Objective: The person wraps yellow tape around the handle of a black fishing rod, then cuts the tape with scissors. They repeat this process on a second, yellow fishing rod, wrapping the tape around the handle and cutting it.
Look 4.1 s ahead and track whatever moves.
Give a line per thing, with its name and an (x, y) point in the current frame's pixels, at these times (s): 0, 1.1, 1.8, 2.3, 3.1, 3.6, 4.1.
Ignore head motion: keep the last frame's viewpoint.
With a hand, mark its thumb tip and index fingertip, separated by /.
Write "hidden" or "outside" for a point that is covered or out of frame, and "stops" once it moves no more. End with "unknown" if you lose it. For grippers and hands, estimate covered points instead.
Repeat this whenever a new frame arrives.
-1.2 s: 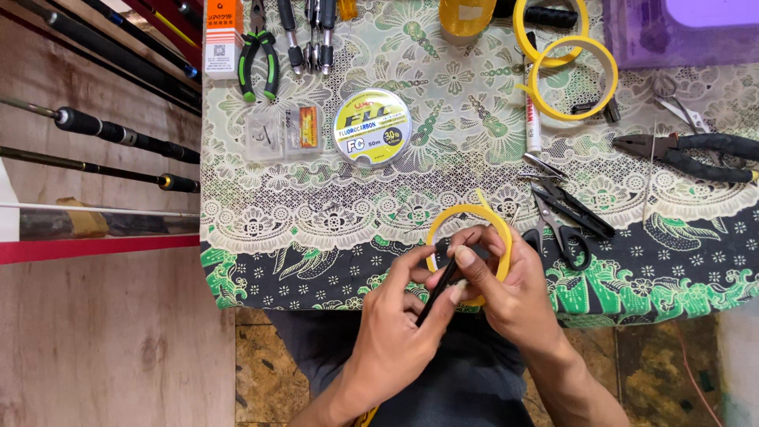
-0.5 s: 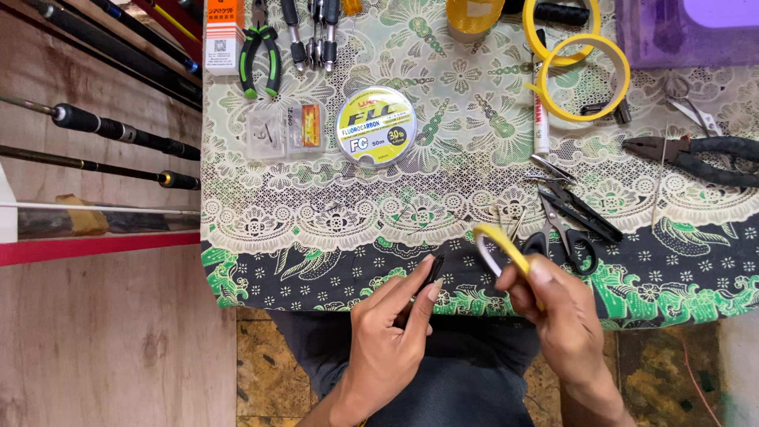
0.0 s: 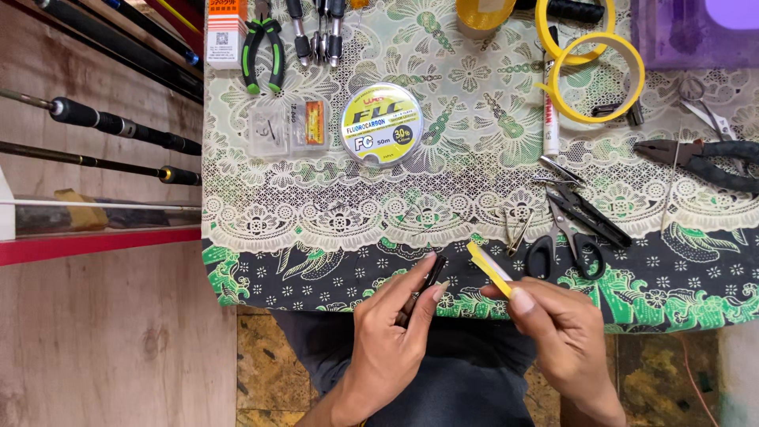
thin yellow tape roll: (498, 276) (477, 293) (479, 294) (478, 293) (489, 287) stops
yellow fishing rod with black end: (417, 295) (418, 312) (420, 313) (419, 314) (417, 317) (411, 341) (409, 347)
left hand: (440, 297)/(429, 259) (442, 306)/(437, 274) (445, 307)/(441, 274) (443, 307)/(440, 274) (446, 310)/(440, 276) (437, 322)/(439, 286) (430, 322)/(443, 294)
right hand: (518, 300)/(485, 296) (490, 302)/(470, 316) (492, 303)/(471, 315) (492, 304)/(471, 315) (487, 301)/(480, 311) (482, 299)/(484, 308) (480, 301)/(483, 311)

